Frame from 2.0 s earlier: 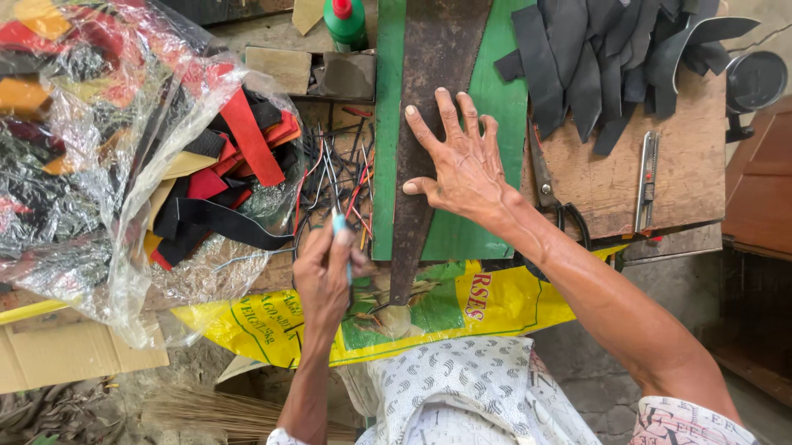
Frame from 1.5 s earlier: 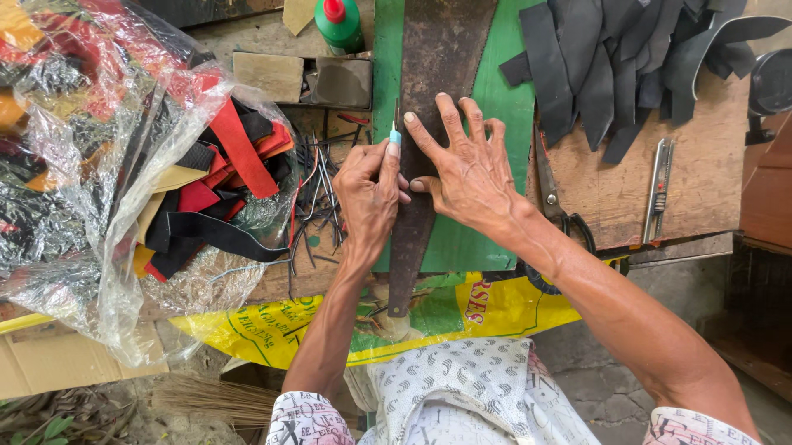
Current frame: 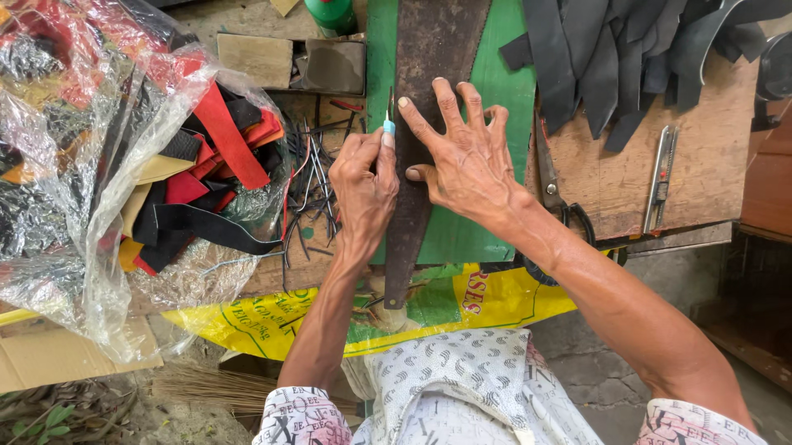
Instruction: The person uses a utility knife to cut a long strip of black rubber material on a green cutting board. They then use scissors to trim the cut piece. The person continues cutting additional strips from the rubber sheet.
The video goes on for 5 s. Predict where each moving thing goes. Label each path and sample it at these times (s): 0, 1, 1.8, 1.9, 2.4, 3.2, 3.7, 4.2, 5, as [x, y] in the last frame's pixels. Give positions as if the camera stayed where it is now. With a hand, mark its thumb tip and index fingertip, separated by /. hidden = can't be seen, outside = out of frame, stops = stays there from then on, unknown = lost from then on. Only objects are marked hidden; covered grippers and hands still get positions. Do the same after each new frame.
light blue utility knife: [389, 131] [385, 144] [391, 130] [390, 131] [373, 132] [362, 143] [398, 81] [298, 264] [209, 311]
rusty saw blade: [427, 121] [427, 121] [427, 121] [427, 121] [427, 121] [427, 121] [427, 121] [427, 121] [337, 124]
left hand: [386, 137]/[386, 124] [383, 148]/[383, 135] [391, 137]/[392, 129] [392, 137]/[394, 135] [376, 148]/[375, 141] [371, 142]/[362, 140] [393, 94]/[383, 91] [316, 247]/[310, 253] [227, 276]/[228, 260]
right hand: [415, 176]/[406, 103] [414, 173]/[406, 101] [414, 176]/[404, 105] [414, 175]/[404, 103] [412, 174]/[402, 102] [411, 172]/[401, 105] [412, 170]/[402, 100] [400, 168]/[401, 105] [386, 184]/[435, 126]

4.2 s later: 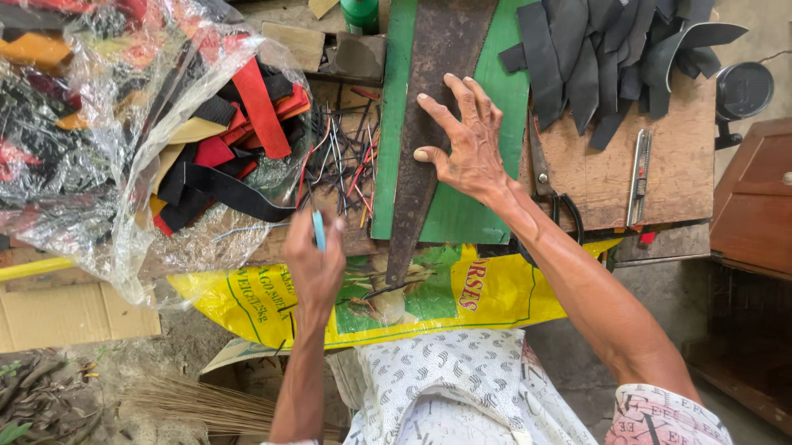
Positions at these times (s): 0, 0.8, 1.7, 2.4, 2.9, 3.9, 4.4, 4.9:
light blue utility knife: [319, 231] [244, 252] [324, 270] [327, 262] [319, 256] [379, 293] [376, 284] [384, 282]
rusty saw blade: [432, 114] [369, 105] [400, 116] [418, 94] [408, 105] [444, 104] [440, 105] [436, 113]
red rubber strip: hidden [415, 141] outside outside hidden hidden hidden hidden
red rubber strip: [261, 109] [261, 109] [261, 109] [272, 84] [457, 159] [407, 144] stops
left hand: [338, 216]/[331, 223] [265, 220]/[266, 209] [338, 252]/[344, 251] [341, 242]/[346, 241] [342, 245]/[348, 243] [395, 280]/[400, 291] [389, 269]/[397, 268] [402, 266]/[409, 266]
right hand: [414, 157]/[420, 99] [402, 168]/[447, 119] [455, 11]/outside [310, 110]/[306, 91] [467, 199]/[470, 187] [429, 196]/[415, 143] [457, 159]/[458, 133] [428, 144]/[431, 101]

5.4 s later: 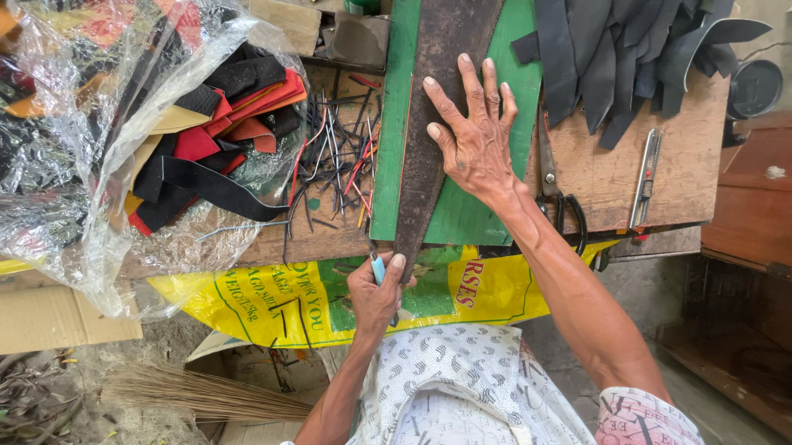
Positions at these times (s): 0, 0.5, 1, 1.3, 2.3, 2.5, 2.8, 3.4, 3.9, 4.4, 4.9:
light blue utility knife: [379, 272] [378, 269] [367, 272] [345, 250] [297, 279] [319, 270] [316, 247] [315, 258] [358, 281] [360, 298] [371, 299]
rusty saw blade: [437, 105] [437, 104] [425, 110] [410, 112] [358, 97] [358, 97] [395, 80] [431, 112] [444, 120] [435, 125] [436, 130]
red rubber strip: hidden hidden hidden [437, 165] outside outside outside hidden hidden hidden hidden
black rubber strip: [225, 192] [225, 192] [225, 192] [225, 192] [252, 191] [416, 131] [467, 137] [428, 155] [403, 141] [398, 148] [398, 148]
left hand: [400, 259]/[405, 258] [398, 258]/[404, 257] [386, 253]/[393, 252] [360, 232]/[369, 231] [304, 254]/[328, 259] [331, 249]/[336, 242] [337, 223]/[330, 213] [336, 231]/[349, 232] [375, 260]/[386, 262] [375, 278]/[386, 272] [388, 280]/[395, 277]
right hand: [432, 125]/[427, 85] [433, 126]/[428, 84] [470, 127]/[473, 93] [429, 182]/[467, 124] [309, 209]/[309, 192] [442, 160]/[451, 155] [464, 194]/[460, 189] [414, 225]/[413, 210] [411, 217]/[407, 196] [455, 193]/[455, 182] [408, 169]/[414, 117]

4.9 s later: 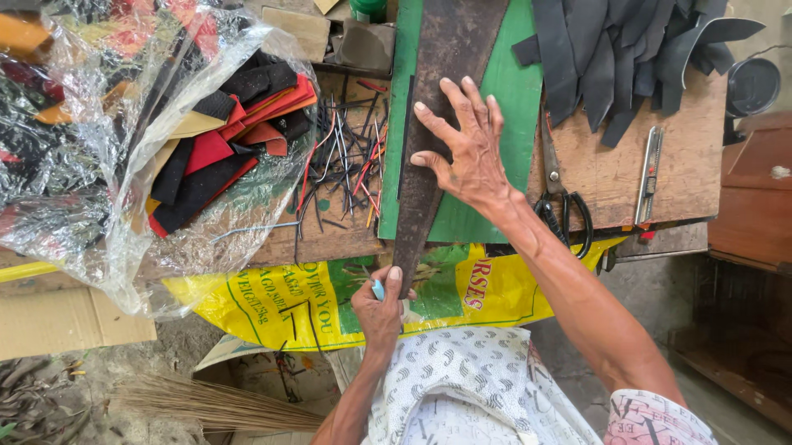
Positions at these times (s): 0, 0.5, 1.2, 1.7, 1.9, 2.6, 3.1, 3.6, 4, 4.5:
light blue utility knife: [379, 290] [380, 282] [380, 279] [379, 277] [356, 287] [372, 180] [381, 274] [381, 276] [379, 273] [377, 271]
left hand: [395, 271]/[402, 268] [399, 263]/[405, 265] [400, 262]/[406, 267] [401, 262]/[404, 266] [381, 276]/[372, 267] [378, 187]/[377, 175] [404, 260]/[402, 259] stops
right hand: [413, 159]/[418, 107] [413, 147]/[417, 102] [415, 177]/[418, 101] [414, 181]/[419, 99] [416, 179]/[423, 102] [419, 178]/[422, 106] [415, 181]/[423, 110] [415, 183]/[423, 113] [416, 181]/[423, 110] [415, 188]/[421, 108]

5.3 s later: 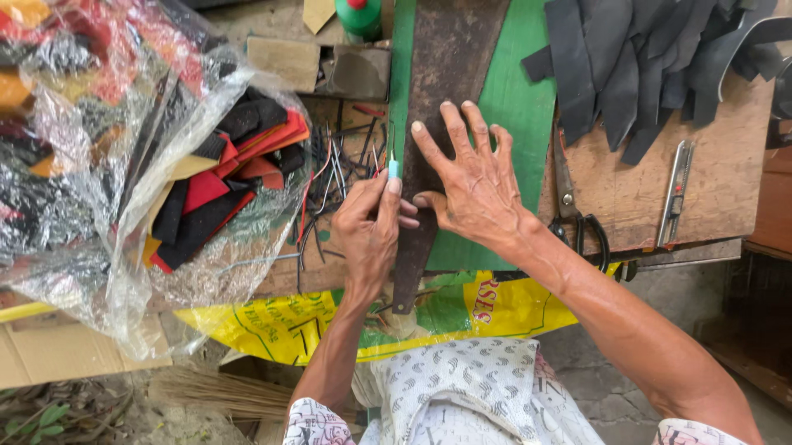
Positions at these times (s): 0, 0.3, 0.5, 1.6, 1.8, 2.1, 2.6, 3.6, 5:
light blue utility knife: [394, 172] [401, 145] [401, 144] [398, 228] [394, 229] [397, 156] [403, 145] [402, 164] [399, 152]
left hand: [397, 181]/[399, 166] [402, 155]/[406, 143] [403, 153]/[406, 142] [397, 233]/[399, 224] [390, 235]/[390, 223] [397, 166]/[399, 156] [404, 154]/[403, 148] [400, 176]/[401, 173] [398, 161]/[398, 149]

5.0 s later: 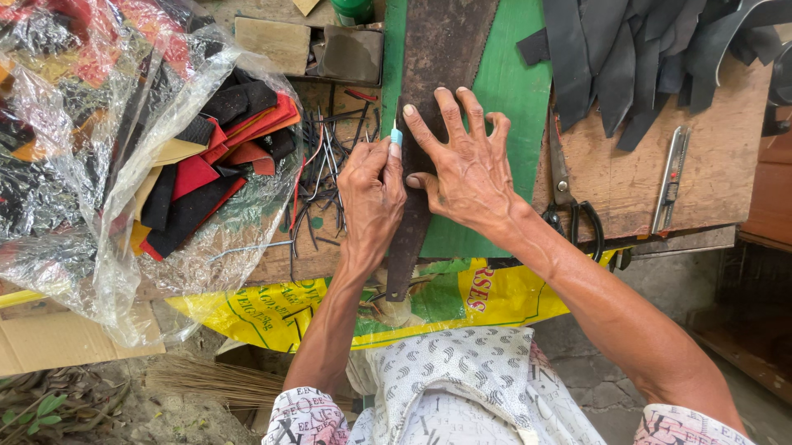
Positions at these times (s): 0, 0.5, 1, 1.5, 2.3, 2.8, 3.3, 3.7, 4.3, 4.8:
light blue utility knife: [396, 140] [396, 137] [396, 158] [386, 212] [371, 280] [384, 239] [387, 231] [386, 230] [388, 230] [388, 238]
left hand: [395, 148]/[395, 137] [394, 146]/[396, 138] [396, 161]/[397, 161] [384, 223]/[387, 215] [389, 275]/[376, 266] [388, 248]/[387, 234] [386, 239]/[391, 232] [387, 238]/[390, 233] [387, 239]/[389, 230] [388, 244]/[390, 238]
right hand: [418, 183]/[409, 112] [418, 183]/[409, 112] [416, 185]/[409, 114] [409, 184]/[401, 115] [405, 183]/[398, 114] [405, 200]/[410, 106] stops

